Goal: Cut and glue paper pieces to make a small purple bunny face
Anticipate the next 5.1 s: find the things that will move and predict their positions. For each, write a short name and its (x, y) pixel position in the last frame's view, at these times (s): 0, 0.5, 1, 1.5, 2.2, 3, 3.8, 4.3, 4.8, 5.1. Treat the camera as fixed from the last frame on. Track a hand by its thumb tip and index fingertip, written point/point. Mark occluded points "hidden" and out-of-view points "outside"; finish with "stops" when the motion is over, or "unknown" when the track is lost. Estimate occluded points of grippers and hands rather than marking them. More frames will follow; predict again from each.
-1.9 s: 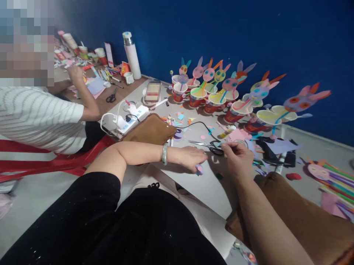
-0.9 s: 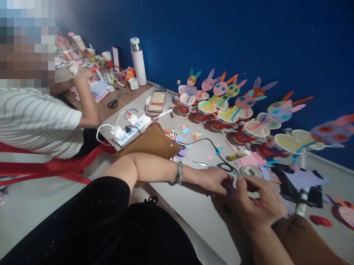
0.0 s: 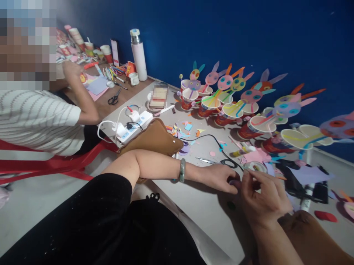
left hand: (235, 192)/(231, 186) (245, 198)/(232, 186) (249, 204)/(236, 185) (260, 192)/(239, 184) (246, 189)/(237, 186) (248, 183)/(237, 184) (253, 189)/(239, 182) (244, 186)/(242, 181) (250, 188)/(239, 183) (248, 184)/(240, 181)
right hand: (245, 172)/(245, 171) (252, 170)/(253, 171) (254, 170)/(253, 172) (257, 170)/(254, 170) (250, 169)/(249, 171) (252, 173)/(255, 178) (250, 175)/(254, 181) (249, 176)/(254, 180) (248, 177)/(253, 181) (246, 177)/(250, 181)

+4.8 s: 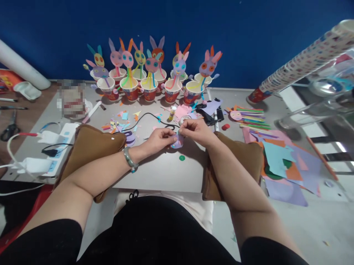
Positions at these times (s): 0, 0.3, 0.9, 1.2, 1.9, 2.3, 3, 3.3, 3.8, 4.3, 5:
small purple paper bunny face: (177, 141) (176, 140) (176, 140) (174, 138) (177, 141) (177, 142) (174, 132) (173, 128) (175, 126) (172, 128) (174, 134)
left hand: (181, 139)/(176, 140) (179, 137)/(175, 137) (179, 136)/(175, 137) (171, 129)/(173, 134) (179, 138)/(174, 139) (181, 139)/(174, 141) (174, 131)/(173, 129) (172, 127)/(171, 120) (171, 130)/(173, 130) (174, 130)/(170, 132) (175, 129)/(168, 133)
right hand: (176, 132)/(181, 132) (175, 133)/(180, 134) (175, 134)/(180, 135) (175, 132)/(181, 134) (174, 132)/(179, 134) (174, 132)/(179, 134) (175, 128)/(180, 131) (176, 133)/(175, 136) (177, 130)/(177, 133) (175, 130)/(175, 130) (178, 124)/(178, 117)

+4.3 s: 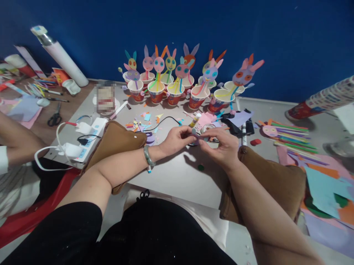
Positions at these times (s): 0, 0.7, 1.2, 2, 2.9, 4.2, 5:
small purple paper bunny face: (196, 135) (196, 141) (195, 145) (194, 145) (193, 141) stops
left hand: (199, 138)/(193, 139) (199, 137)/(191, 140) (199, 139)/(189, 142) (196, 138)/(189, 142) (196, 130)/(191, 138) (195, 134)/(190, 136) (195, 133)/(191, 137)
right hand: (200, 138)/(199, 138) (202, 132)/(203, 125) (199, 135)/(201, 125) (198, 135)/(200, 128) stops

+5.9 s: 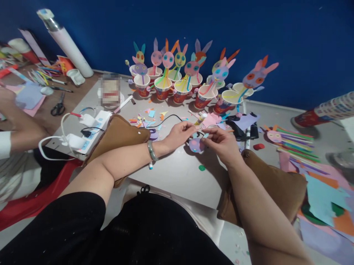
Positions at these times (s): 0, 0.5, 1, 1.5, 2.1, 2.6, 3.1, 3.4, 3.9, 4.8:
small purple paper bunny face: (196, 145) (187, 158) hidden hidden hidden hidden (205, 134) (203, 135) (206, 141) (202, 143)
left hand: (199, 126)/(195, 130) (201, 132)/(194, 142) (205, 169)/(196, 165) (205, 168)/(194, 165) (203, 164)/(194, 162) (204, 170)/(197, 167) (208, 139)/(208, 143) (205, 134)/(202, 140) (203, 138)/(196, 146) (208, 141)/(196, 149)
right hand: (199, 139)/(202, 131) (197, 143)/(197, 139) (221, 135)/(221, 134) (241, 154)/(238, 151) (238, 156)/(235, 155) (225, 135)/(225, 138) (207, 138)/(204, 140) (204, 138)/(202, 142) (232, 124)/(219, 130) (205, 137)/(209, 142)

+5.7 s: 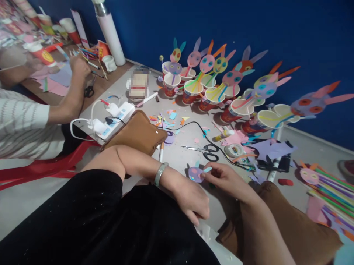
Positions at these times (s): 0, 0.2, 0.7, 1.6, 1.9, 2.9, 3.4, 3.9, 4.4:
small purple paper bunny face: (195, 174) (194, 173) (199, 171) stops
left hand: (195, 227)/(190, 215) (189, 226)/(190, 215) (184, 223)/(180, 221) (192, 192)/(195, 183) (192, 192)/(194, 183) (162, 138)/(166, 132) (184, 169)/(182, 164) (194, 190)/(198, 183) (190, 193)/(199, 184)
right hand: (199, 173)/(203, 176) (196, 173)/(199, 175) (201, 171)/(207, 174) (208, 166)/(213, 161) (212, 165)/(214, 167) (195, 170)/(192, 171) (197, 171)/(193, 171) (199, 170)/(194, 170) (277, 173)/(273, 170)

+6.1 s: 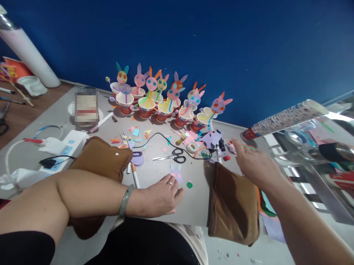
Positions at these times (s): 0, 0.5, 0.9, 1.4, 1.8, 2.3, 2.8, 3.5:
black and clear pen: hidden (238, 149) (227, 166) (209, 179) (209, 174) (204, 182) (198, 181) (198, 181)
left hand: (175, 210)/(182, 188) (175, 210)/(182, 188) (175, 210)/(181, 187) (176, 209)/(182, 188) (175, 206)/(180, 185) (176, 199)/(181, 187) (176, 195)/(181, 186) (176, 195)/(180, 185)
right hand: (243, 154)/(233, 144) (233, 156)/(232, 144) (221, 160)/(223, 141) (195, 172)/(199, 173) (196, 169)/(197, 166) (189, 174)/(189, 172) (182, 174)/(181, 172) (180, 174)/(182, 173)

